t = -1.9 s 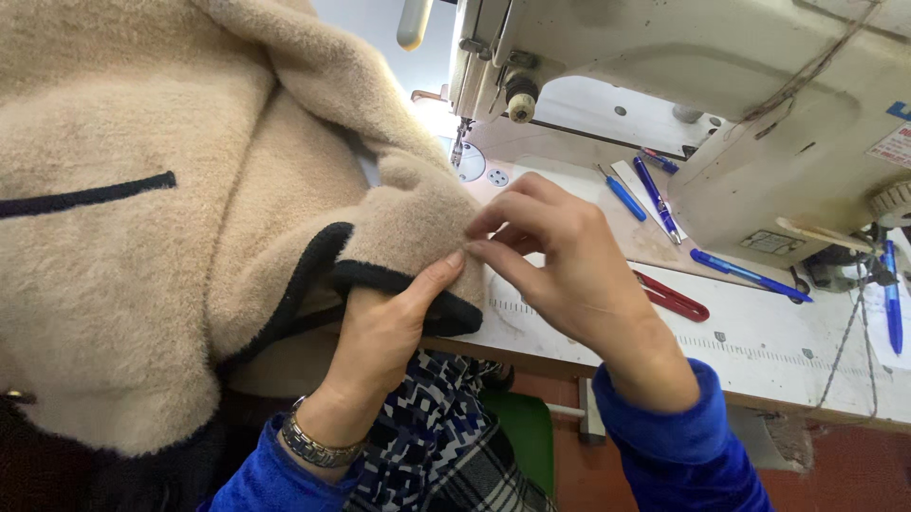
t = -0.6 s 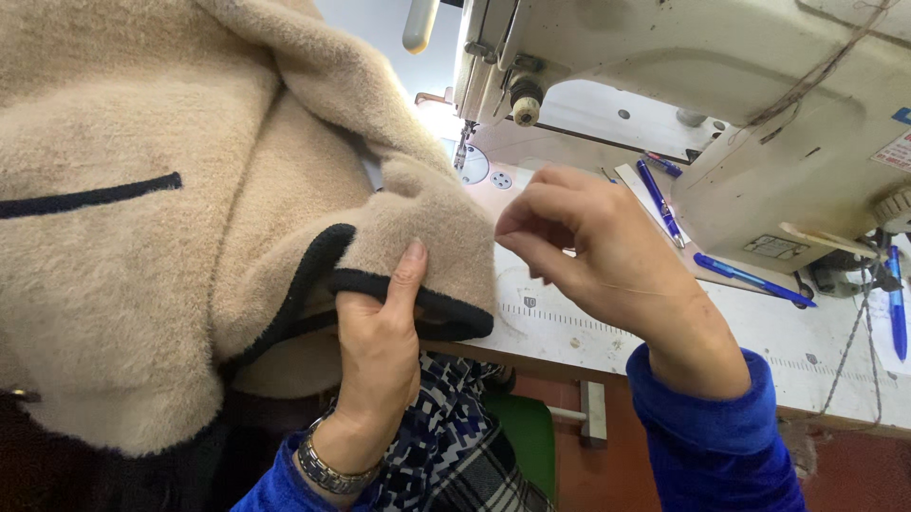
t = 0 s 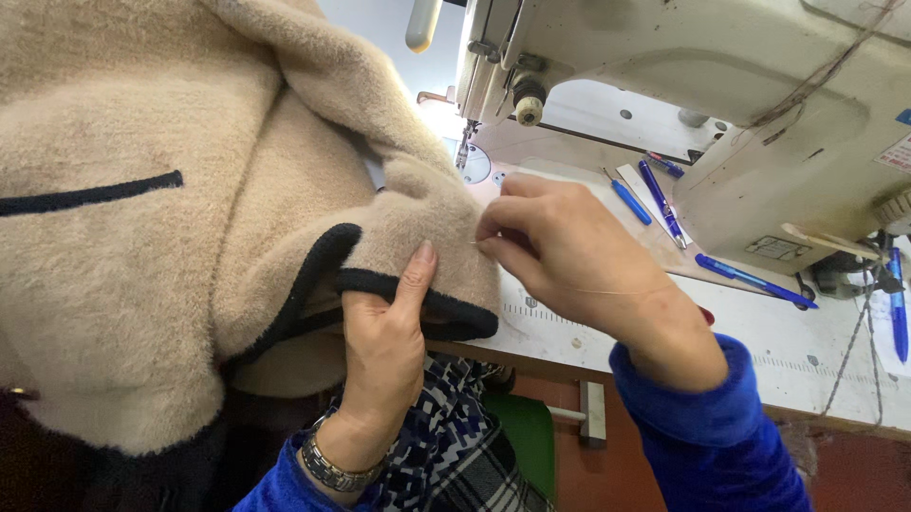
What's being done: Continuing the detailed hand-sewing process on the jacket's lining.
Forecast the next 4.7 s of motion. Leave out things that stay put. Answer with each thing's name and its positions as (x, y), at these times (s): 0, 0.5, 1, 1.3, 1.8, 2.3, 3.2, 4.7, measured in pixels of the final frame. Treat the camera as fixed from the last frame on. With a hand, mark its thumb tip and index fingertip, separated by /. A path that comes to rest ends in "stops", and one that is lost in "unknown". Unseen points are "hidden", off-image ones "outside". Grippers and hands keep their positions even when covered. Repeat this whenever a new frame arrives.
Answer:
hand-sewing needle with thread: (474, 243) (480, 241) (483, 247) (470, 242) (476, 237) (464, 243) (517, 163) (453, 248)
left hand: (428, 252)/(410, 224) (448, 245)/(430, 214) (442, 248)/(436, 229) (442, 245)/(440, 232) (452, 249)/(444, 224) (475, 274)/(457, 252) (417, 248)/(400, 221) (456, 286)/(435, 256)
right hand: (484, 242)/(486, 250) (490, 244)/(492, 250) (489, 251)/(491, 254) (475, 247)/(477, 246) (480, 247)/(483, 243) (472, 242)/(479, 247) (524, 166)/(537, 174) (468, 248)/(466, 255)

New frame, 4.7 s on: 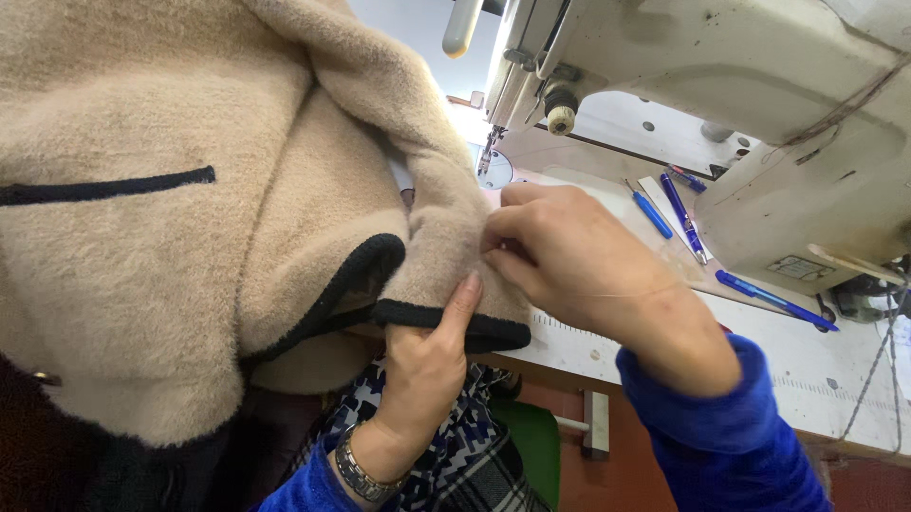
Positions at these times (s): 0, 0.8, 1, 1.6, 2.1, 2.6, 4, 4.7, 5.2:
hand-sewing needle with thread: (480, 253) (480, 257) (484, 255) (499, 236) (522, 233) (522, 220) (546, 180) (541, 196) (541, 186)
left hand: (481, 292)/(459, 260) (454, 279)/(417, 237) (449, 271)/(427, 231) (471, 240)/(470, 224) (488, 226)/(481, 206) (494, 231)/(494, 211) (493, 278)/(476, 251) (479, 257)/(476, 242) (480, 280)/(486, 268)
right hand: (495, 255)/(493, 261) (489, 257)/(494, 263) (490, 256)/(499, 263) (502, 241)/(505, 241) (525, 240)/(524, 237) (525, 224)/(523, 219) (551, 186)/(556, 194) (545, 200)/(550, 206) (546, 194)/(553, 197)

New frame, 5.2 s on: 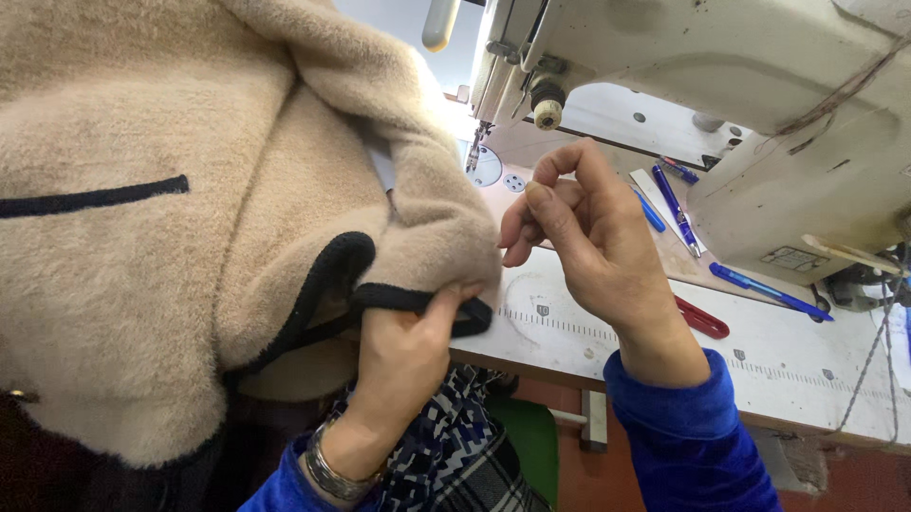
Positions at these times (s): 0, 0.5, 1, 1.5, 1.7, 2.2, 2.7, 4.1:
hand-sewing needle with thread: (527, 183) (526, 183) (504, 236) (487, 243) (489, 246) (485, 245) (479, 247) (489, 258)
left hand: (467, 281)/(474, 268) (436, 245)/(437, 232) (433, 244)/(438, 231) (434, 245)/(441, 230) (434, 246)/(437, 229) (438, 247)/(446, 236) (443, 252)/(449, 236) (440, 253)/(454, 254)
right hand: (532, 191)/(539, 194) (531, 187)/(539, 193) (515, 222)/(523, 229) (513, 249)/(511, 253) (513, 251)/(512, 258) (507, 249)/(499, 255) (489, 246)/(500, 256) (498, 262)/(495, 255)

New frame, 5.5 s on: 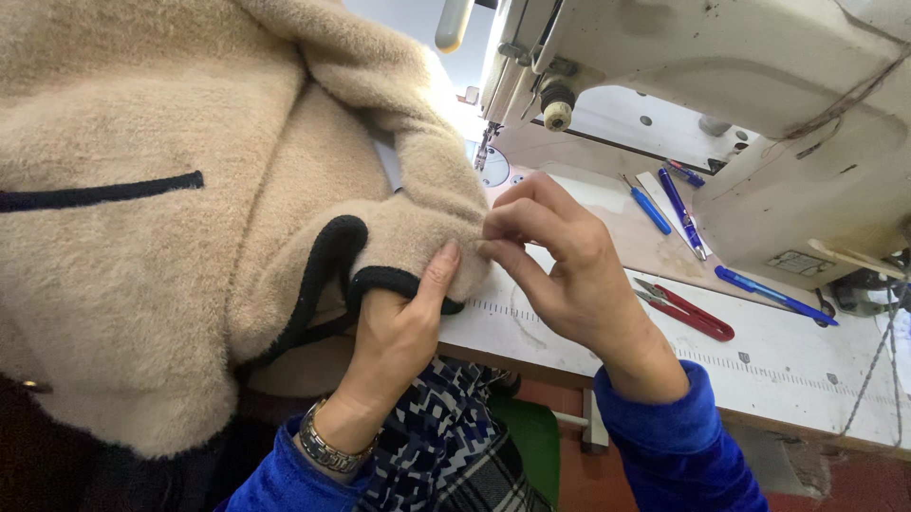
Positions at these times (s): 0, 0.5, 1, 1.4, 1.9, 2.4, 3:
hand-sewing needle with thread: (477, 245) (507, 202) (509, 208) (500, 235) (481, 246) (483, 246) (484, 235)
right hand: (483, 239)/(491, 241) (515, 205)/(523, 207) (514, 213)/(522, 214) (512, 243)/(520, 247) (510, 252)/(500, 250) (512, 250)/(498, 248) (491, 238)/(499, 248)

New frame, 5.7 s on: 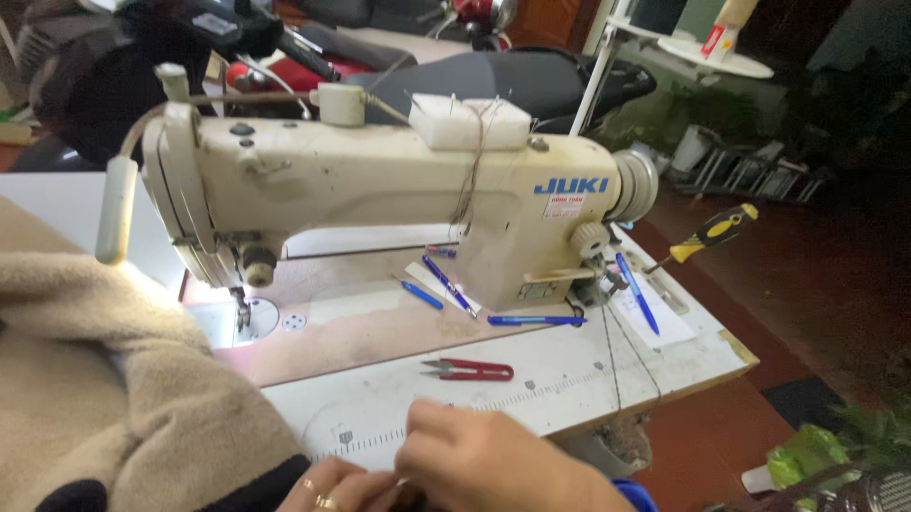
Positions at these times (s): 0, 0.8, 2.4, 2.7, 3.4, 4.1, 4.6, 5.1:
hand-sewing needle with thread: hidden hidden hidden hidden (383, 326) (216, 359) (262, 347) (257, 338)
left hand: (401, 481)/(397, 492) (437, 286)/(426, 271) unknown
right hand: (413, 482)/(410, 474) (506, 306)/(498, 306) (490, 224)/(470, 212) (491, 281)/(502, 302) (395, 259)/(389, 281) (444, 281)/(435, 294) (247, 372)/(244, 331) (296, 318)/(304, 317)

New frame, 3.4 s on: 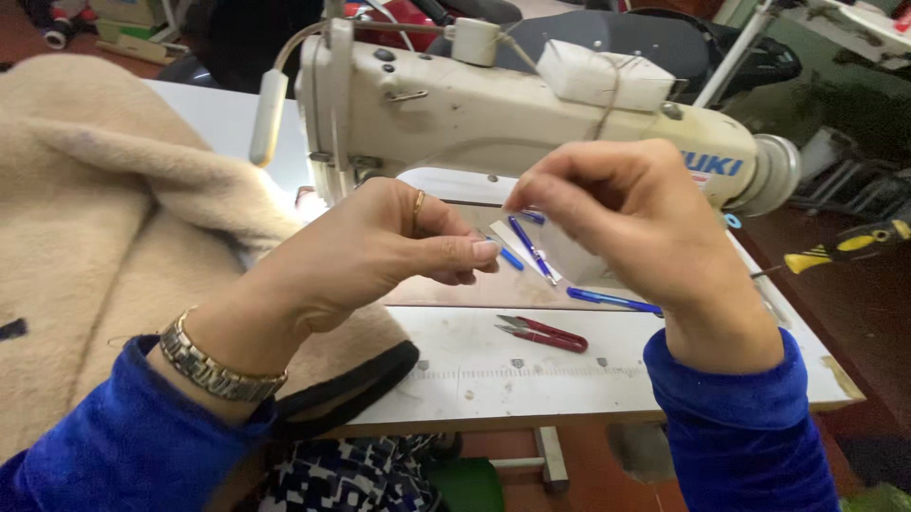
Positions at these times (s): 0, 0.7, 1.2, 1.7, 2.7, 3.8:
hand-sewing needle with thread: (500, 249) (344, 253) (373, 256) (365, 250) (362, 239) (355, 249)
left hand: (498, 247)/(490, 272) (343, 258)/(343, 267) (377, 260)/(352, 274) (364, 252)/(350, 267) (355, 240)/(359, 254) (352, 246)/(350, 257)
right hand: (525, 186)/(512, 208) (543, 231)/(530, 242) (362, 273)/(361, 238) (399, 240)/(406, 240) (369, 234)/(371, 234) (455, 261)/(450, 257)

